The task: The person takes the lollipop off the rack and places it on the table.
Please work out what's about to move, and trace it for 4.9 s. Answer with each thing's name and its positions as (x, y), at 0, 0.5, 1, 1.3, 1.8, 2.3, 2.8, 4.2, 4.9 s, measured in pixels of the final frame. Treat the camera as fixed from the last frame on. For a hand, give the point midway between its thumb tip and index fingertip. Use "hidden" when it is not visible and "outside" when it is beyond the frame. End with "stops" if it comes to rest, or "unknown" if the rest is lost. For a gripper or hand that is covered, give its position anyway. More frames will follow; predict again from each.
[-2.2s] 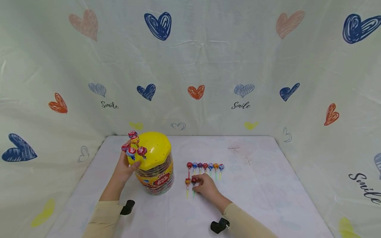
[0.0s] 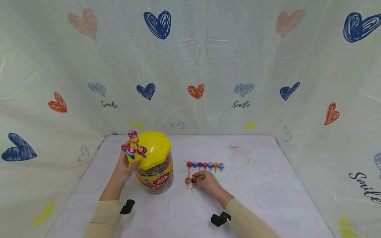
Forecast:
red lollipop with yellow stick: (142, 151) (142, 151) (142, 151) (142, 151) (148, 151) (152, 150) (156, 146) (199, 166) (203, 179)
left hand: (133, 149) (133, 149) (133, 149) (133, 149) (136, 150) (138, 150) (137, 151) (142, 149) (141, 152)
right hand: (191, 183) (192, 168) (176, 152) (162, 151) (151, 149) (149, 150) (153, 146) (196, 167) (200, 179)

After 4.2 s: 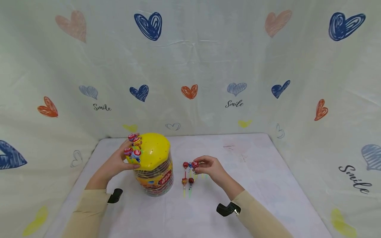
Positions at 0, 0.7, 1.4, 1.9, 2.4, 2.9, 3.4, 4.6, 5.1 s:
red lollipop with yellow stick: (195, 166) (199, 179) (197, 182) (197, 182) (196, 182) (198, 182) (196, 182) stops
right hand: (192, 167) (196, 179) (193, 183) (193, 182) (193, 183) (194, 183) (194, 183) (181, 161) (161, 156)

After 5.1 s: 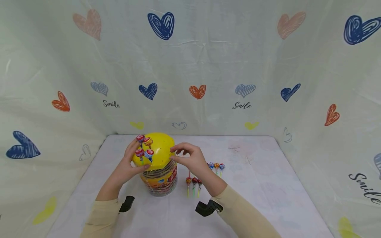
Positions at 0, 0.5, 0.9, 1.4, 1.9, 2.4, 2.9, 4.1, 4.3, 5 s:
blue lollipop with yellow stick: (149, 155) (150, 154) (149, 154) (150, 153) (169, 151) (185, 158) (196, 164) (208, 180) (207, 181) (206, 182)
right hand: (168, 154) (152, 156) (147, 155) (148, 153) (168, 151) (183, 159) (194, 164) (206, 180) (206, 182) (205, 183)

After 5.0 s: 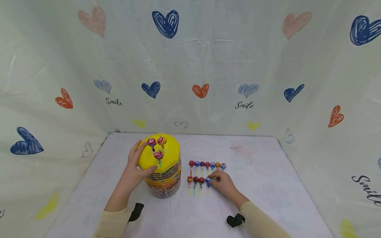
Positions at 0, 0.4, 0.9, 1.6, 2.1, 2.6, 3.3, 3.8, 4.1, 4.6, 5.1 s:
orange lollipop with green stick: (162, 142) (162, 142) (162, 142) (162, 142) (162, 142) (162, 142) (174, 136) (172, 136) (170, 135) (191, 133) (206, 144)
right hand: (206, 182) (206, 182) (205, 182) (201, 169) (187, 151) (173, 138) (165, 134) (165, 135) (166, 134) (187, 134) (202, 144)

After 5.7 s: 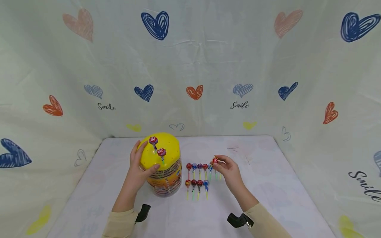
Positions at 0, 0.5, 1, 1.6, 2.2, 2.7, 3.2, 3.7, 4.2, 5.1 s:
orange lollipop with green stick: (214, 161) (218, 172) (214, 181) (213, 183) stops
right hand: (213, 162) (216, 174) (211, 182) (210, 183) (209, 184) (209, 185) (210, 181) (200, 163) (182, 156) (160, 154)

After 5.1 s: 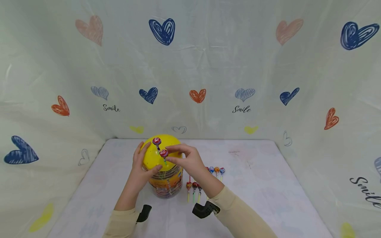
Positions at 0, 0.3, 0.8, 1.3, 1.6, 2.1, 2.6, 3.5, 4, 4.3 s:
pink lollipop with green stick: (164, 154) (164, 154) (169, 150) (185, 150) (194, 154) (206, 162) (215, 172) (220, 183) (220, 185) (219, 186)
right hand: (163, 154) (162, 154) (167, 149) (183, 150) (192, 153) (204, 161) (214, 171) (220, 184) (218, 185) (217, 186)

